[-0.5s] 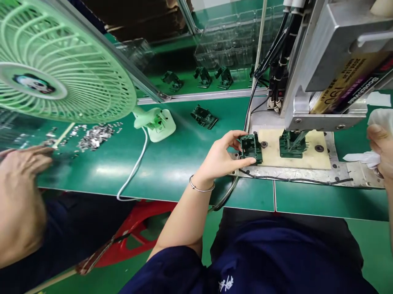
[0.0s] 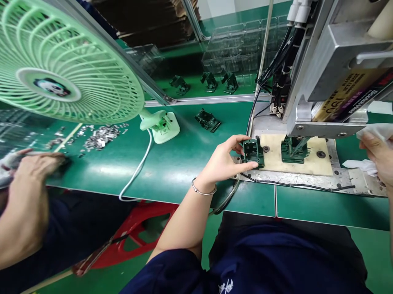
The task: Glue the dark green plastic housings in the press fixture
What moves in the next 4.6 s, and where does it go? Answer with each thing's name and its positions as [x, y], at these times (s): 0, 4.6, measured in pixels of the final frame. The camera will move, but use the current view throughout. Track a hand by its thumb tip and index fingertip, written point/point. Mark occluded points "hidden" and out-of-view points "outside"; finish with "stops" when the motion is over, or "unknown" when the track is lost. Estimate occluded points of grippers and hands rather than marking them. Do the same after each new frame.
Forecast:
dark green plastic housing: [253, 153] [290, 152]
dark green plastic housing: [294, 149] [321, 226]
left hand: [257, 166]/[249, 140] outside/[311, 202]

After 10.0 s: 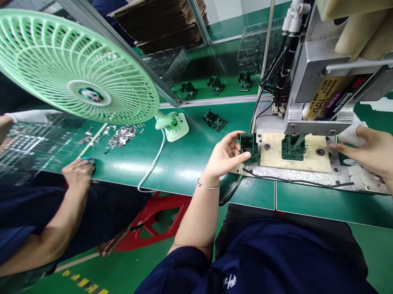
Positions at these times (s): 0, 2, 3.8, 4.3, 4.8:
dark green plastic housing: [294, 147] [351, 201] hidden hidden hidden
dark green plastic housing: [249, 147] [291, 146] [287, 153] stops
white wiping cloth: [352, 132] outside hidden hidden [364, 144]
left hand: [251, 154]/[245, 134] [295, 159]/[288, 131] unknown
right hand: [329, 145]/[350, 142] [362, 216]/[385, 213] unknown

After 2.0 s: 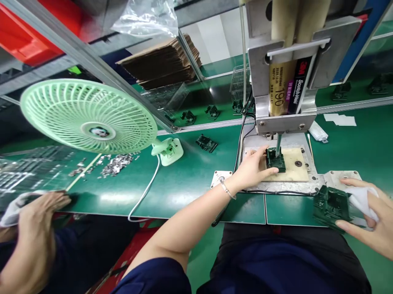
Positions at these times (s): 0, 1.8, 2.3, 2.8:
white wiping cloth: [362, 203] hidden hidden [334, 153]

